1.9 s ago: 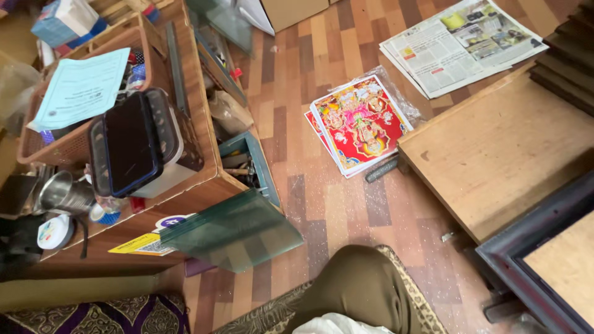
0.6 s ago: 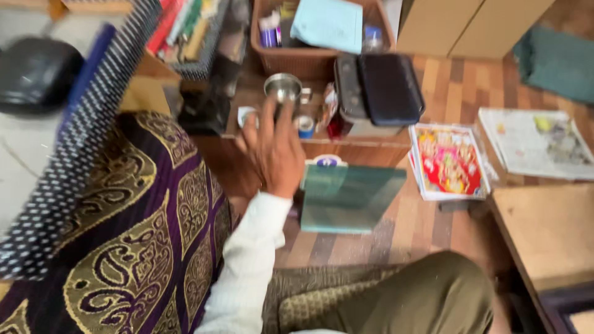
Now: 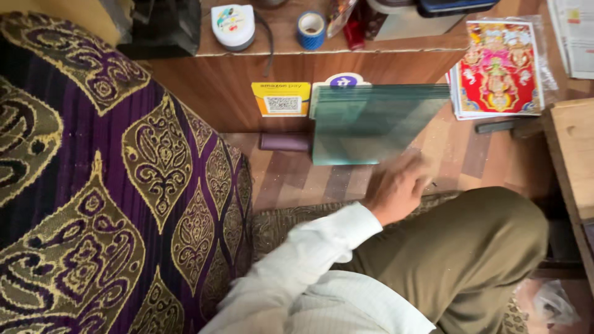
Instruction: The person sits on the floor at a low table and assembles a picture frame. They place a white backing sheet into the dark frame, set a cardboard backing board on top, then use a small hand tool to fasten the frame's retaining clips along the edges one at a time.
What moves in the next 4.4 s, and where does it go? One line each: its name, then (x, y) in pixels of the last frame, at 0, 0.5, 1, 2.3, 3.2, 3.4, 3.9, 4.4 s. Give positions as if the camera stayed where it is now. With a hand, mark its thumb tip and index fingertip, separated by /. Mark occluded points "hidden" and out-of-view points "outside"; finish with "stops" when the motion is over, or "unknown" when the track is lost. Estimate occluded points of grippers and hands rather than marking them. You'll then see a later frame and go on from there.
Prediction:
black-handled screwdriver: hidden hidden hidden hidden hidden hidden outside (462, 293)
left hand: (416, 176)/(420, 165) (392, 193)/(393, 187) outside outside (367, 255)/(386, 235) (342, 240)/(340, 236) outside (466, 319)/(458, 298)

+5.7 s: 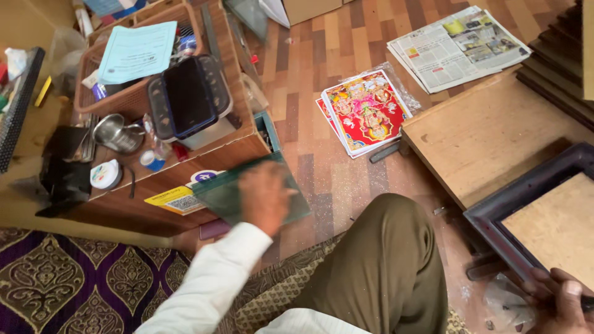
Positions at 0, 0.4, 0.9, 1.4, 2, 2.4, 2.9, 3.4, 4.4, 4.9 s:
dark picture frame with gold trim: (548, 227) (548, 227) (548, 227) (548, 227) (548, 227) outside outside outside outside outside
clear glass pane: (249, 193) (257, 194) (307, 116) (592, 264) outside outside outside outside stops
black-handled screwdriver: (583, 302) (538, 297) (550, 303) outside outside outside outside outside outside hidden
left hand: (294, 192)/(289, 173) (267, 164)/(255, 152) (311, 94)/(310, 86) (517, 182)/(516, 171) (524, 215)/(539, 197) (519, 219)/(535, 204) (522, 210)/(518, 173) (518, 224)/(520, 183) (526, 189)/(518, 174) (381, 145)/(377, 129)
right hand: (571, 282)/(553, 272) (533, 277)/(522, 274) (527, 282)/(520, 275) outside outside outside outside outside outside outside

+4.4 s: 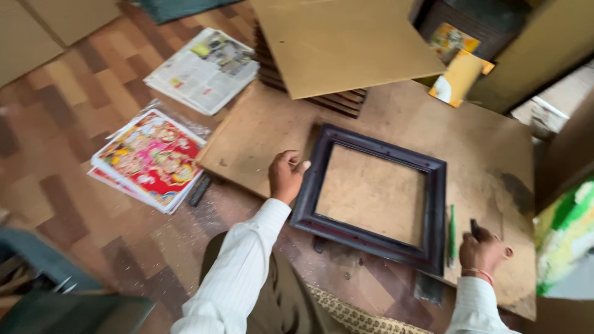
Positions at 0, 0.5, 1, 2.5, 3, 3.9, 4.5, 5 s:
red deity print with white back: (150, 158) (150, 158) (149, 151) (339, 181) (375, 191) (373, 198) stops
black-handled screwdriver: (475, 229) hidden hidden (461, 246) stops
left hand: (308, 165)/(299, 156) (189, 184)/(175, 171) (157, 176)/(158, 175) (281, 214)/(277, 205) (324, 201)/(317, 193) (321, 206)/(326, 184) stops
right hand: (465, 231)/(473, 228) (440, 226)/(444, 234) unknown

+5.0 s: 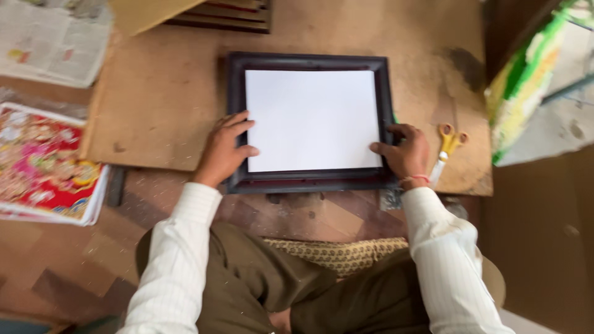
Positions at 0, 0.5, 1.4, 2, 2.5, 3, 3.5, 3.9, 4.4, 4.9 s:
brown backing board: (148, 12) (148, 12) (148, 12) (148, 12) (157, 1) outside (374, 101) (335, 114) (319, 116) (316, 118)
left hand: (256, 152)/(253, 123) (255, 153)/(253, 124) (256, 153)/(252, 123) (200, 93)/(196, 83) outside (185, 119)/(193, 105) (242, 136)/(243, 126) (231, 119)/(226, 111) (232, 122)/(229, 113) (232, 124)/(229, 114)
right hand: (373, 147)/(391, 130) (371, 148)/(390, 130) (371, 149)/(390, 129) (384, 134)/(399, 122) (426, 109)/(424, 108) (526, 100)/(454, 81) (484, 123)/(473, 101) (437, 126)/(427, 107) (422, 128)/(414, 109) (418, 130)/(411, 113)

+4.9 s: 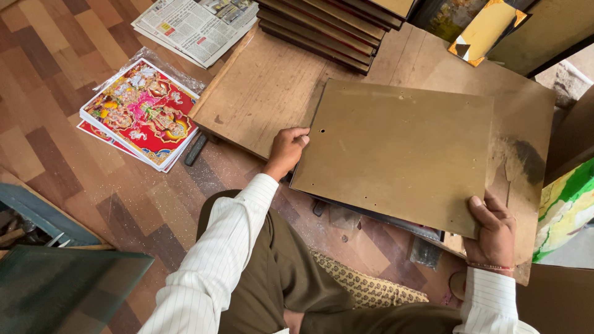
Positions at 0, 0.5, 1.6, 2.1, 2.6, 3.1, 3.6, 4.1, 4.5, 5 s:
dark picture frame with gold trim: (381, 219) hidden hidden hidden hidden (401, 263) (396, 256) (379, 264) hidden hidden
red deity print with white back: hidden hidden hidden hidden hidden (404, 275) (401, 272) (391, 275) hidden hidden
brown backing board: (397, 155) (378, 158) (372, 160) (373, 160) (436, 191) hidden hidden hidden (426, 185) (371, 152)
left hand: (308, 138)/(308, 129) (310, 150)/(308, 133) (316, 147)/(305, 135) (316, 144)/(308, 132) (327, 156)/(315, 147) (290, 205)/(286, 203) (270, 200)/(268, 199) (273, 198)/(269, 201) (313, 175)/(304, 158) (318, 128)/(302, 117)
right hand: (476, 199)/(473, 183) (439, 210)/(444, 216) (432, 203)/(445, 202) (430, 200)/(437, 200) (506, 251)/(527, 241) outside/(557, 322) (544, 319)/(553, 328) (548, 322)/(556, 329) (495, 264)/(508, 253) (434, 188)/(445, 183)

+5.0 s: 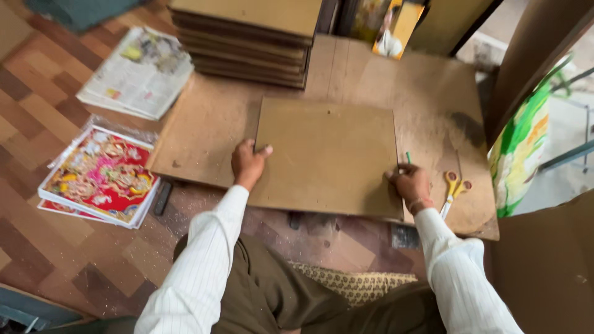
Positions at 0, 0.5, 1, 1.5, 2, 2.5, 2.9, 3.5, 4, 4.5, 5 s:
left hand: (271, 149)/(255, 143) (271, 148)/(256, 141) (275, 151)/(261, 134) (319, 199)/(325, 181) (315, 196)/(324, 182) (316, 196)/(324, 182) (316, 194)/(325, 181) (318, 195)/(325, 181) (317, 195)/(325, 182) (316, 194)/(324, 181) (317, 192)/(319, 185)
right hand: (388, 174)/(397, 167) (364, 184)/(375, 158) (336, 204)/(345, 171) (351, 204)/(351, 201) (327, 230)/(331, 223) (331, 225)/(333, 221) (329, 227)/(331, 221) (335, 225)/(334, 221) (331, 226)/(333, 221) (336, 221)/(336, 219) (331, 205)/(331, 198)

